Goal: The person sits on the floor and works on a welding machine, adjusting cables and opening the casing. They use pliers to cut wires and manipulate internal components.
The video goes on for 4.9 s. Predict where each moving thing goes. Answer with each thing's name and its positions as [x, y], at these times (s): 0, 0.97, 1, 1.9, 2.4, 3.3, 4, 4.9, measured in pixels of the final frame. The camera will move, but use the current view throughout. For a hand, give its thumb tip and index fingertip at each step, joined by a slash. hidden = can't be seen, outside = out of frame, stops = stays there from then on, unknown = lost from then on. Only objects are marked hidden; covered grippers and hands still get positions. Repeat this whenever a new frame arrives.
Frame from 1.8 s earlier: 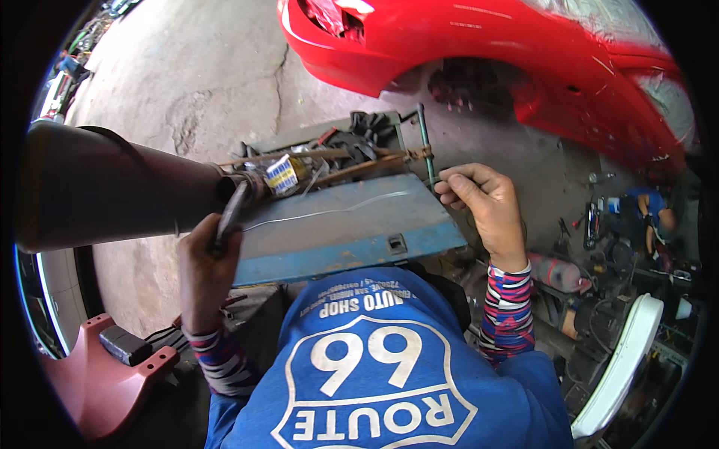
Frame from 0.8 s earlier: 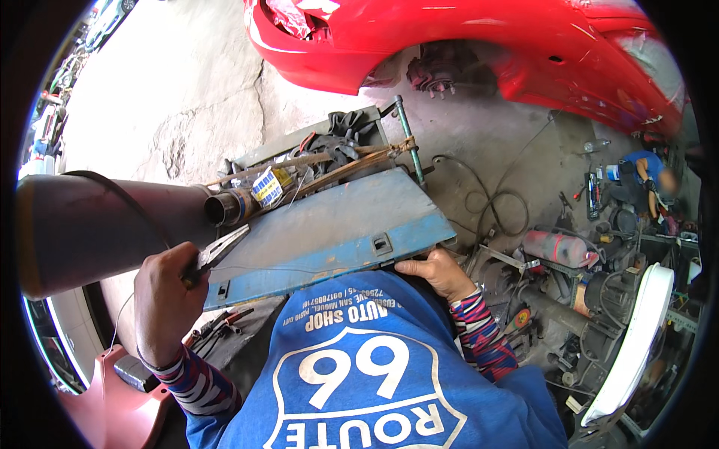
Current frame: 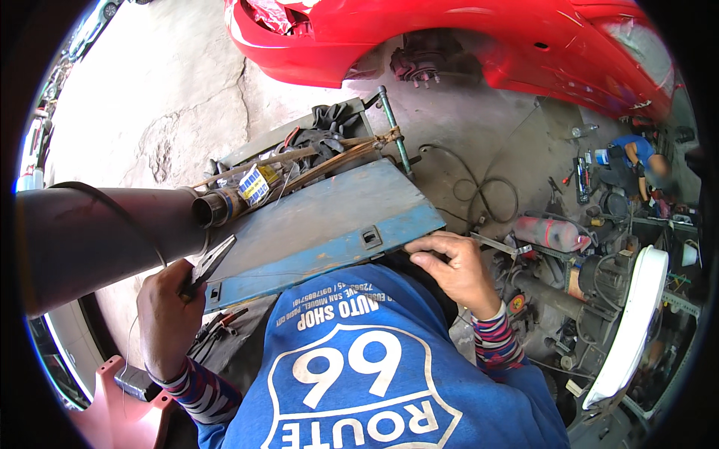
yellow-handled long-nose pliers: [202, 271] [453, 175] [463, 187] [300, 186] [283, 233] [325, 247] [223, 264] [325, 264]
thin silver wire: [286, 275] [274, 121] [274, 119] [264, 119] [295, 137] [355, 268] [273, 290] [204, 274]
left hand: [199, 285]/[184, 285] [401, 180]/[423, 142] [408, 192]/[438, 154] [418, 294]/[435, 258] [402, 340]/[388, 326] [317, 260]/[315, 232] [235, 289]/[241, 286] [315, 275]/[307, 267]
right hand: [415, 258]/[412, 248] [390, 257]/[389, 248] [390, 257]/[388, 249] [396, 267]/[397, 244] [390, 270]/[391, 252] [377, 265]/[386, 260] [362, 257]/[371, 231] [356, 234]/[367, 223]

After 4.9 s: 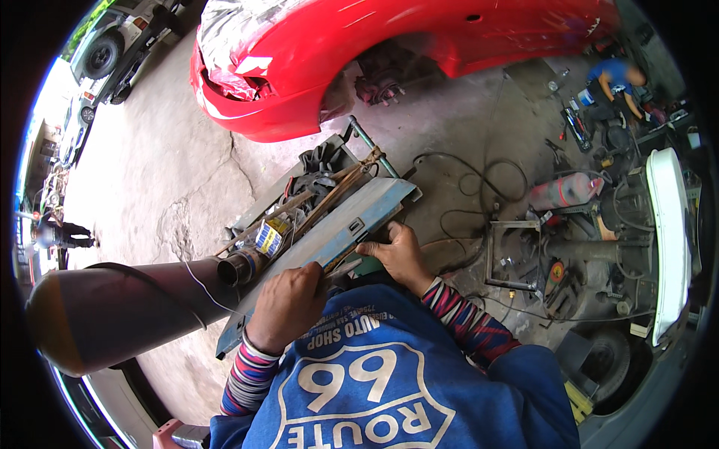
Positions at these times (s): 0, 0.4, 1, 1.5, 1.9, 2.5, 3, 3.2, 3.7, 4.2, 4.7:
yellow-handled long-nose pliers: [331, 276] [337, 251] [327, 261] [330, 247] [347, 228] [333, 227] [345, 250] [327, 257] [362, 260] [360, 232] [356, 230]
thin silver wire: [230, 310] [244, 306] [263, 300] [280, 275] [293, 262] [276, 265] [280, 277] [263, 281] [262, 288] [262, 256] [259, 267]
left hand: [325, 288]/[317, 283] [334, 262]/[331, 248] [353, 262]/[351, 262] [389, 255]/[384, 253] [402, 249]/[396, 243] [387, 239]/[386, 238] [381, 246]/[375, 250] [357, 256]/[352, 256] [356, 269]/[350, 263] [352, 242]/[345, 238] [348, 240]/[340, 236]
right hand: [356, 246]/[365, 235] [353, 238]/[359, 222] [368, 249]/[379, 229] [403, 250]/[412, 229] [394, 234]/[403, 224] [395, 225]/[403, 219] [395, 239]/[407, 238] [389, 242]/[399, 246] [387, 243]/[384, 254] [385, 257]/[382, 231] [380, 246]/[381, 240]

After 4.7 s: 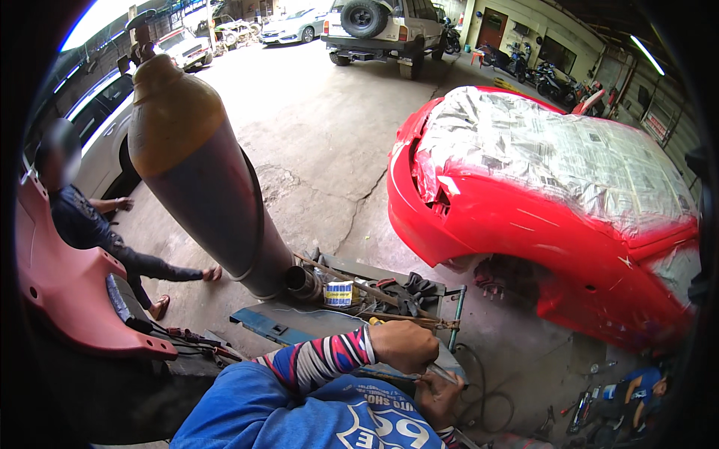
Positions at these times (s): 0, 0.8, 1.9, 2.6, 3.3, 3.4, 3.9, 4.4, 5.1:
yellow-handled long-nose pliers: [429, 366] [435, 365] [439, 322] [390, 276] [391, 280] [405, 275] [436, 266] [430, 286] [425, 304]
thin silver wire: [343, 315] [354, 318] [374, 307] [406, 306] [439, 296] [443, 303] [435, 311] [415, 329] [425, 322]
left hand: [421, 367]/[415, 359] [430, 362]/[426, 356] [429, 353]/[424, 339] [406, 280]/[401, 287] [403, 289]/[398, 286] [415, 284]/[408, 287] [444, 271]/[440, 271] [439, 291]/[437, 294] [434, 312]/[433, 314]
right hand: [417, 383]/[420, 380] [421, 382]/[424, 377] [416, 375]/[423, 370] [425, 324]/[424, 332] [441, 309]/[445, 319] [445, 309]/[448, 319] [437, 314]/[437, 316] [430, 316]/[419, 319] [443, 316]/[442, 313]

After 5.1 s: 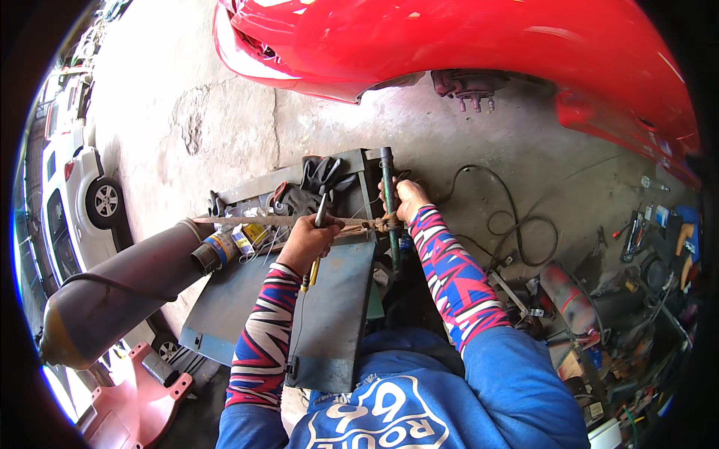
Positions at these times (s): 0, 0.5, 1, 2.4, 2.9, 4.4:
yellow-handled long-nose pliers: [319, 222] [355, 225] [357, 223] [372, 215] [384, 211] [304, 366]
thin silver wire: [348, 228] [376, 220] [370, 226] hidden hidden hidden
left hand: [339, 227]/[342, 227] [362, 235]/[359, 235] [370, 239]/[365, 240] [378, 232]/[367, 241] [378, 233]/[369, 232] [312, 367]/[311, 365]
right hand: [392, 183]/[386, 182] [404, 199]/[401, 196] [372, 211]/[379, 211] [375, 225]/[381, 211] [389, 221]/[391, 215] [379, 365]/[381, 355]

